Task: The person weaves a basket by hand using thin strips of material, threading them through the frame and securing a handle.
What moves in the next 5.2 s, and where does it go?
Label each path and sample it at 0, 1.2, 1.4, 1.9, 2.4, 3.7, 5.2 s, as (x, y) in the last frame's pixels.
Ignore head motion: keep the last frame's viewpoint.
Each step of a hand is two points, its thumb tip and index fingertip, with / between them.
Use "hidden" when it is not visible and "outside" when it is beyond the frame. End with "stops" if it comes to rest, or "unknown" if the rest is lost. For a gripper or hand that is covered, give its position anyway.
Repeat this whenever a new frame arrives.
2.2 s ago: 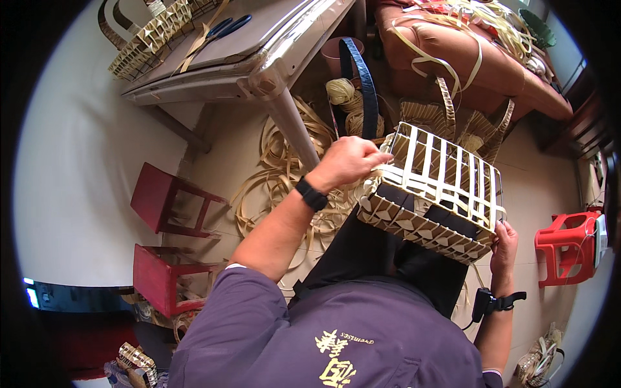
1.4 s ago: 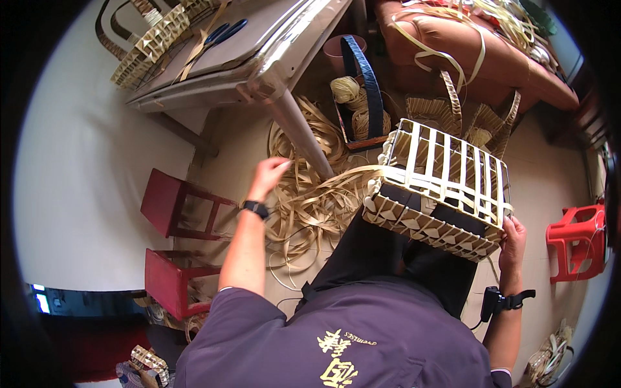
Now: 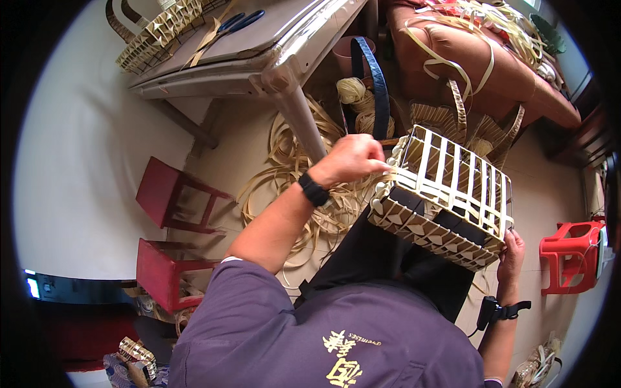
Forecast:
long beige weaving strip: (390, 172) (350, 157) (311, 175) (401, 177) (313, 176) (378, 173) (393, 185)
left hand: (393, 178)/(383, 172) (320, 167)/(312, 166) (228, 189)/(226, 190) (409, 181)/(396, 177) (230, 191)/(229, 191) (397, 163)/(382, 178) (392, 191)/(382, 199)
right hand: (515, 233)/(508, 231) (514, 236)/(508, 237) (511, 233)/(505, 238) (514, 232)/(506, 233) (512, 233)/(504, 235) (513, 231)/(507, 236) (516, 238)/(520, 222)

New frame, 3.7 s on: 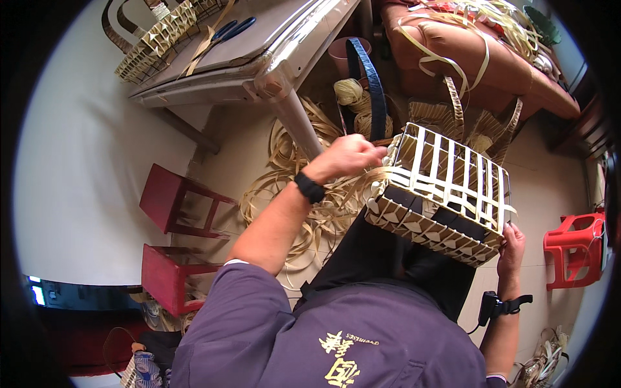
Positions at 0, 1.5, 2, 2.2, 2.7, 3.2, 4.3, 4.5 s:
long beige weaving strip: (374, 173) (389, 184) (398, 187) (400, 186) (401, 183) (409, 186) (387, 125) (389, 136)
left hand: (392, 162)/(379, 177) (388, 190)/(378, 198) (398, 188)/(389, 199) (401, 186)/(395, 197) (407, 188)/(406, 194) (415, 195)/(406, 199) (392, 170)/(395, 178) (395, 182)/(399, 190)
right hand: (513, 225)/(507, 230) (516, 231)/(519, 215) (483, 229)/(466, 215) (480, 229)/(470, 219) (419, 183)/(412, 180) (422, 194)/(410, 186) (433, 140)/(436, 136) (421, 186)/(418, 180)

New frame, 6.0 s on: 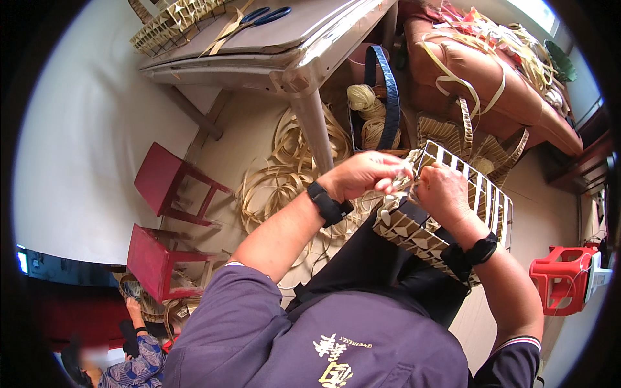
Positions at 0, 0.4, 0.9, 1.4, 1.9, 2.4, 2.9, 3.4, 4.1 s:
long beige weaving strip: (409, 175) (385, 175) (441, 166) (464, 170) (460, 173) (491, 176) (487, 157) (461, 184) (438, 182)
left hand: (405, 174)/(412, 186) (333, 120)/(375, 114) (372, 162)/(374, 152) (435, 156)/(438, 161) (397, 142)/(401, 134) (446, 185)/(442, 197) (444, 186)/(440, 197) (440, 196)/(437, 201) (447, 205)/(440, 207)
right hand: (431, 190)/(435, 194) (436, 180)/(438, 185) (492, 156)/(490, 159) (515, 164)/(515, 166) (514, 168)/(513, 167) (537, 226)/(530, 209) (536, 141)/(532, 139) (502, 206)/(494, 188) (454, 196)/(448, 194)

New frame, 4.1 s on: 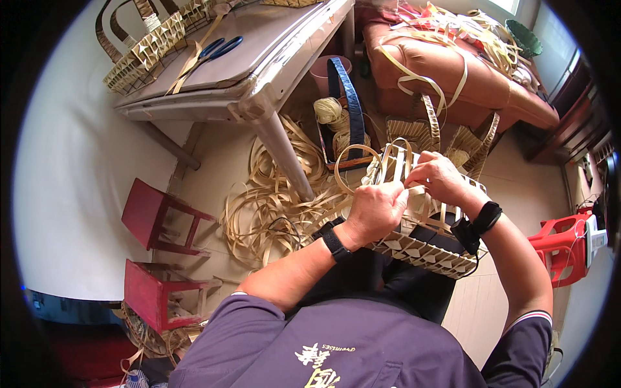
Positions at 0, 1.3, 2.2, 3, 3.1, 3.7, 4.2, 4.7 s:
long beige weaving strip: (404, 184) (422, 201) (439, 209) (444, 213) (443, 213) (450, 221) stops
left hand: (415, 205)/(409, 208) (410, 204)/(400, 210) (413, 208)/(403, 211) (421, 211)/(412, 211) (419, 212)/(413, 211) (405, 214)/(402, 214) (396, 212)/(392, 213) (393, 212)/(389, 213)
right hand: (423, 195)/(416, 194) (454, 220)/(446, 215) (470, 226)/(473, 223) (485, 213)/(485, 209) (492, 217)/(495, 214) (483, 241)/(487, 220) (477, 245)/(477, 225) (483, 244)/(483, 227)

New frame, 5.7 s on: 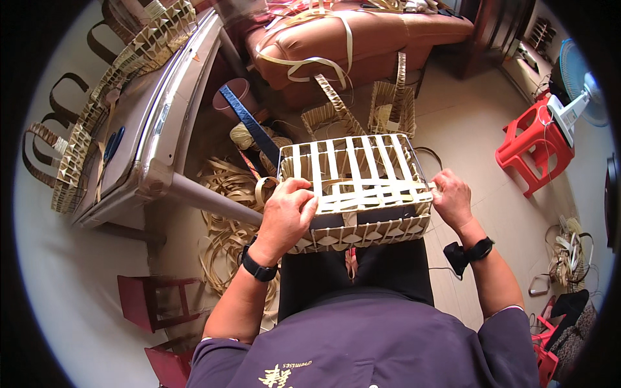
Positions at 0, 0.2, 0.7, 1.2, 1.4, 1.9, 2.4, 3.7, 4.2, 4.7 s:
long beige weaving strip: (398, 185) (399, 184) (400, 185) (398, 188) (402, 187) (399, 189) (394, 191) (399, 185) (399, 187) (412, 187)
left hand: (322, 210)/(320, 207) (321, 209)/(318, 201) (286, 196)/(288, 183) (281, 194)/(282, 193) (275, 199)/(286, 181) (298, 210)/(305, 204) (229, 183)/(225, 175) (305, 199)/(300, 193) (265, 165)/(259, 156) (277, 170)/(277, 168)
right hand: (440, 191)/(440, 191) (444, 183)/(439, 182) (466, 174)/(462, 172) (472, 167)/(465, 166) (476, 162)/(461, 164) (483, 165)/(468, 169) (460, 179)/(455, 177) (480, 166)/(478, 176) (467, 170)/(451, 175) (509, 172)/(507, 177)

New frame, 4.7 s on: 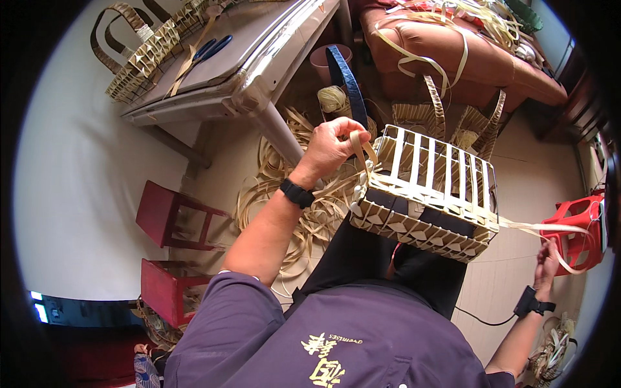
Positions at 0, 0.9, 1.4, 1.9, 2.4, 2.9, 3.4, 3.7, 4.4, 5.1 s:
long beige weaving strip: (475, 213) (485, 215) (472, 211) (465, 208) (483, 214) (472, 210) (464, 206) (474, 211) (457, 204) (458, 206)
left hand: (376, 140)/(372, 139) (333, 177)/(353, 83) (335, 135)/(329, 101) (384, 187)/(388, 174) (395, 116)/(397, 106) (370, 171)/(380, 167) (387, 170)/(387, 164) (394, 120)/(396, 116) (353, 135)/(363, 140) (395, 164)/(387, 120)
right hand: (553, 244)/(549, 248) (558, 231)/(552, 237) (508, 216)/(499, 219) (505, 229)/(498, 230) (562, 258)/(559, 255) (513, 231)/(507, 214) (512, 217)/(510, 218) (553, 236)/(550, 231) (519, 277)/(516, 281) (490, 231)/(495, 225)

